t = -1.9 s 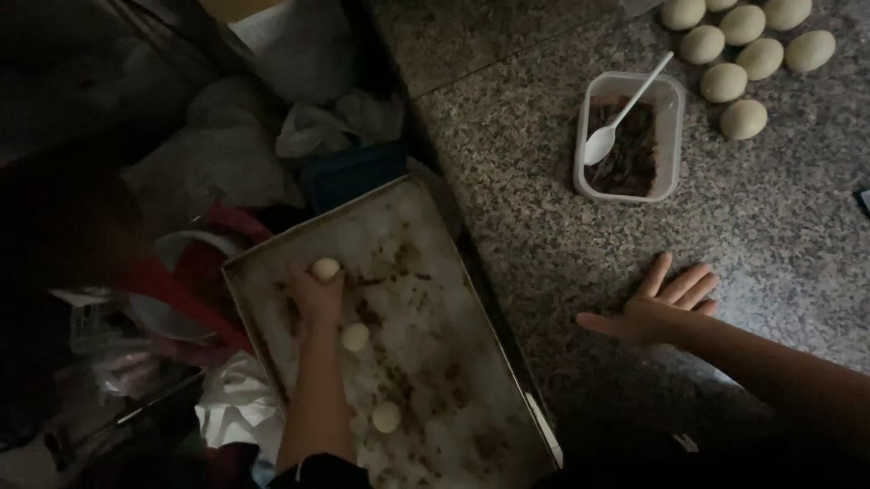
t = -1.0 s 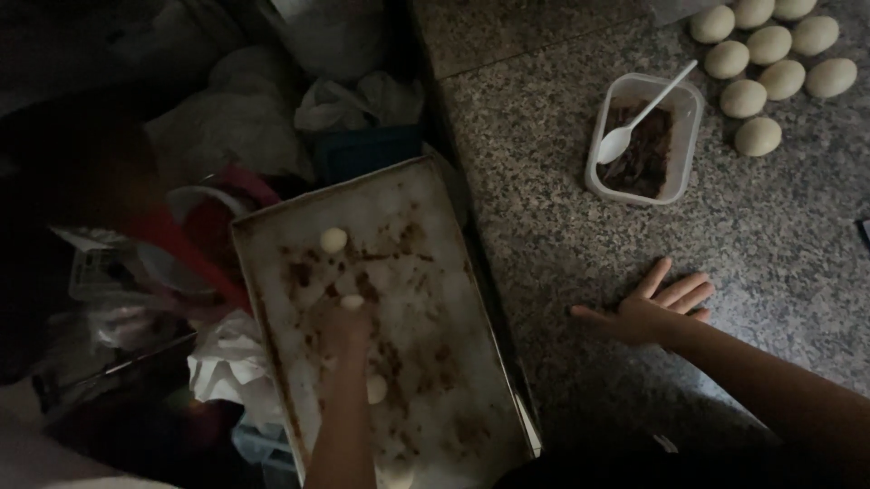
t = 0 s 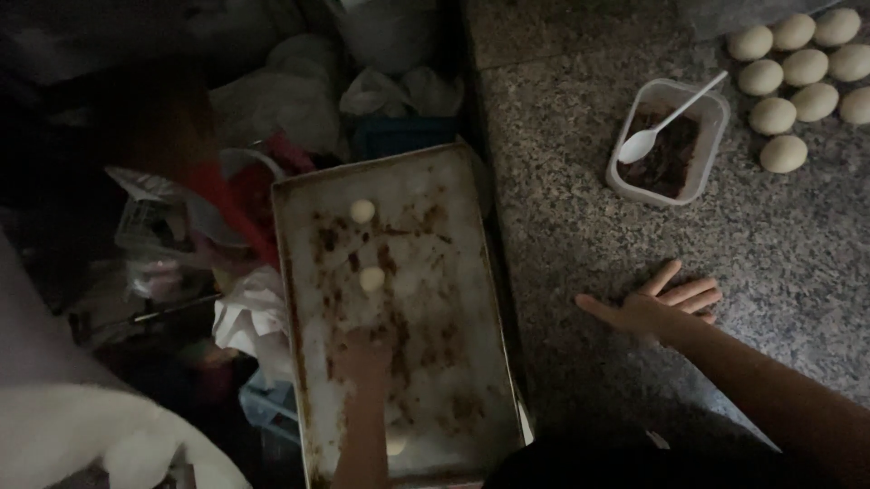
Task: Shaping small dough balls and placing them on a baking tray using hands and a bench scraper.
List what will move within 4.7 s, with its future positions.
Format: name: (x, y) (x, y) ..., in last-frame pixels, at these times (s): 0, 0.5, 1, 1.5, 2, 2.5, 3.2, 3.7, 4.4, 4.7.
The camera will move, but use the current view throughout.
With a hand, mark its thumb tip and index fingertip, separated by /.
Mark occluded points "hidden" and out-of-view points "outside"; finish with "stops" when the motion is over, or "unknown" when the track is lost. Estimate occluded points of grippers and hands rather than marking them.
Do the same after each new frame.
yellow-handled metal scraper: hidden hidden hidden hidden outside outside outside (852, 311) outside outside
round dough ball: (783, 153) (783, 153) (783, 153) (783, 153) (783, 153) (783, 153) (793, 157) (788, 196) (753, 315) (753, 315)
left hand: (390, 333)/(351, 328) (398, 343)/(374, 340) (392, 409)/(371, 408) (415, 422)/(390, 418) (432, 445)/(396, 430) (643, 432)/(636, 405) (839, 184)/(803, 158) (829, 210)/(825, 183) (747, 267)/(706, 256) (674, 206)/(650, 205)
right hand: (675, 336)/(621, 317) (627, 344)/(611, 284) (584, 326)/(631, 268) (582, 293)/(650, 301) (580, 298)/(649, 291) (685, 373)/(693, 337) outside outside outside outside

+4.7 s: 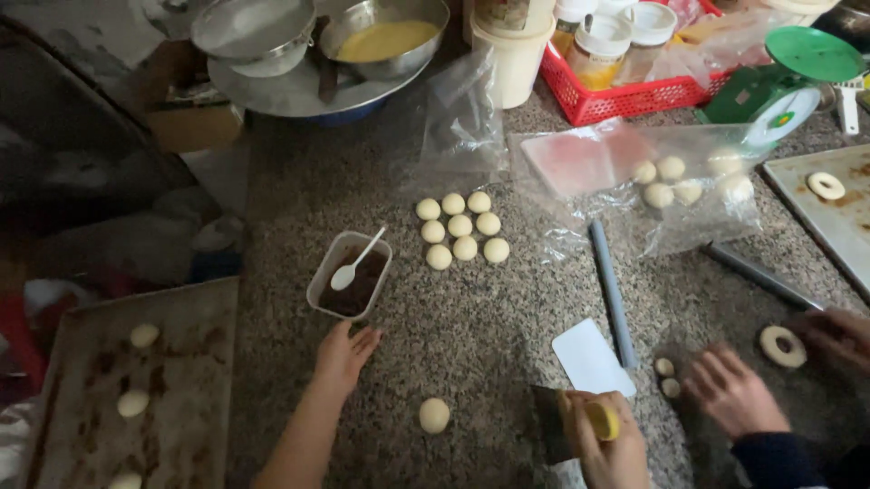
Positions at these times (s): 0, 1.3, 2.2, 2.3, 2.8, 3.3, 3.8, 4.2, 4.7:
yellow-handled metal scraper: (578, 421) hidden (588, 438) (589, 435) (576, 438) (538, 426) (529, 419) (521, 415) (564, 488)
round dough ball: (434, 416) (434, 416) (492, 411) (493, 413) (499, 415) (492, 416) (491, 417) (490, 417) (497, 419)
left hand: (350, 321)/(351, 321) (426, 386)/(421, 370) (505, 432)/(489, 390) (504, 431)/(490, 393) (504, 435)/(490, 400) (504, 439)/(490, 406) (501, 438)/(482, 410) (500, 437)/(483, 404) (509, 444)/(487, 399)

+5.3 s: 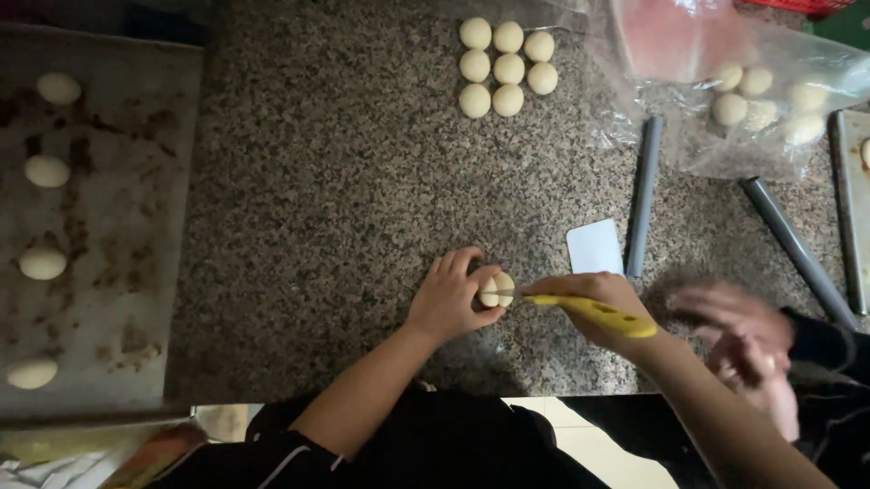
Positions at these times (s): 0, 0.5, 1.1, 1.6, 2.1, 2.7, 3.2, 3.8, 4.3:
yellow-handled metal scraper: (551, 299) (535, 292) (524, 306) (606, 356) (555, 348) (574, 309) (576, 319) stops
small dough piece: hidden hidden hidden hidden hidden hidden (483, 297) (450, 318) (407, 311)
small dough piece: hidden hidden hidden hidden hidden hidden (499, 294) (499, 316) (504, 333)
left hand: (499, 309)/(493, 270) (502, 306)/(494, 269) (494, 311)/(493, 270) (499, 316)/(493, 272) (476, 298)/(477, 275) (478, 285)/(475, 279) (450, 289)/(456, 270) (452, 329)/(458, 316) (493, 351)/(492, 323)
right hand: (557, 294)/(525, 291) (545, 286)/(508, 290) (528, 301)/(497, 291) (589, 335)/(570, 316) (553, 357)/(561, 316) (566, 318)/(554, 293) (498, 315)/(506, 288) (497, 334)/(512, 319) (571, 357)/(562, 335)

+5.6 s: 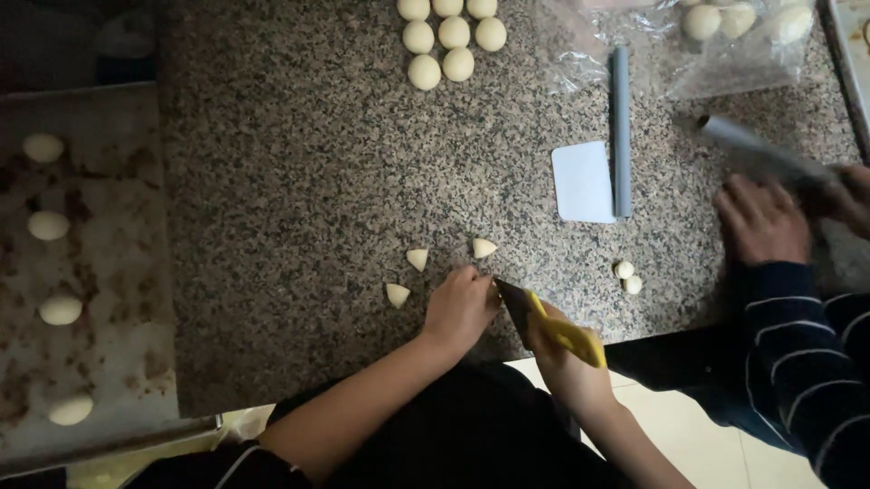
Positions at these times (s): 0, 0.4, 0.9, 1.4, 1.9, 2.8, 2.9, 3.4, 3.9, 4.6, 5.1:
yellow-handled metal scraper: (541, 319) (523, 311) (579, 324) (570, 315) (553, 297) (601, 273) (598, 271) (515, 235) (545, 202) stops
small dough piece: (484, 247) (484, 247) (484, 247) (490, 251) (509, 269) (469, 283) (459, 287) (475, 312) hidden hidden hidden
small dough piece: (495, 291) (481, 288) (462, 284) hidden hidden hidden hidden (462, 282) (421, 275) (367, 267) (375, 266)
left hand: (497, 301)/(486, 300) (494, 305)/(483, 299) (450, 294)/(454, 262) (486, 261)/(493, 245) (506, 280)/(502, 267) (471, 294)/(464, 265) (463, 299)/(459, 273) (475, 320)/(479, 300) (475, 302)/(472, 273) (376, 268)/(372, 245) (384, 276)/(373, 252)
right hand: (531, 320)/(524, 297) (517, 319)/(510, 299) (562, 322)/(560, 302) (551, 315)/(554, 305) (534, 304)/(539, 291) (587, 282)/(588, 271) (586, 278)/(588, 257) (515, 236)/(500, 211) (494, 250)/(484, 221) (479, 243)/(481, 185) (471, 277)/(467, 229)

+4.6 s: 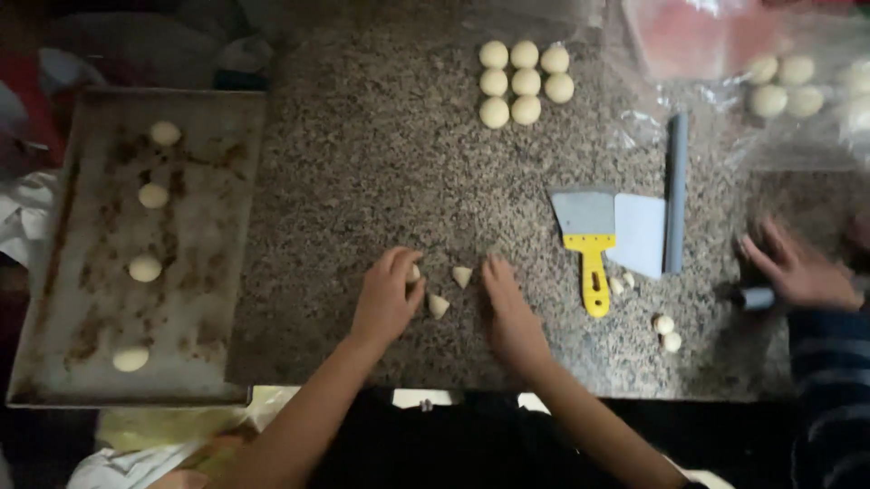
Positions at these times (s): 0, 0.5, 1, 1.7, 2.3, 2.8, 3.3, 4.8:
right hand: (520, 271)/(531, 217) (508, 298)/(511, 254) (528, 278)/(513, 228) (499, 303)/(495, 249) (520, 272)/(513, 222) (515, 284)/(508, 232) (506, 301)/(490, 257) (515, 332)/(552, 280)

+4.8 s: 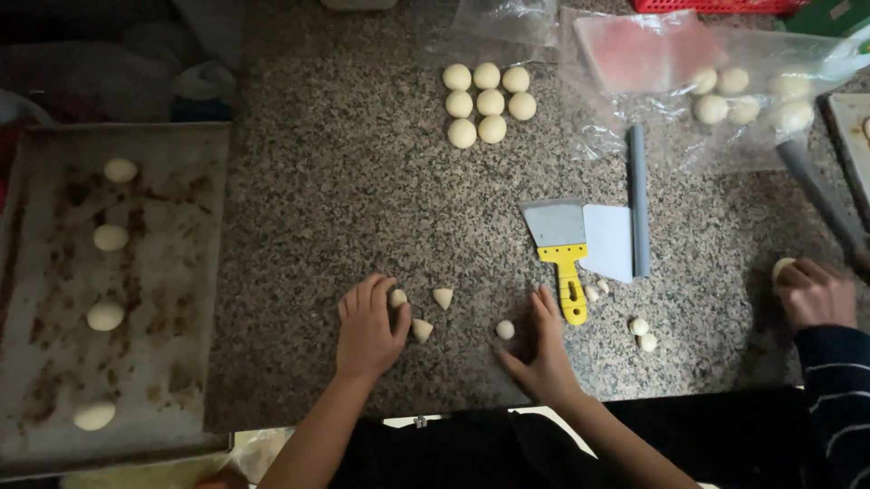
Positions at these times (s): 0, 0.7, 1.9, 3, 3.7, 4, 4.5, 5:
small dough piece: (504, 329) (501, 326) (487, 258) stops
right hand: (498, 349)/(529, 294) (499, 336)/(506, 319) (505, 329)/(490, 311) (533, 307)/(524, 250) (514, 339)/(489, 289) (499, 303)/(499, 256) (506, 327)/(490, 283) (503, 332)/(498, 293)

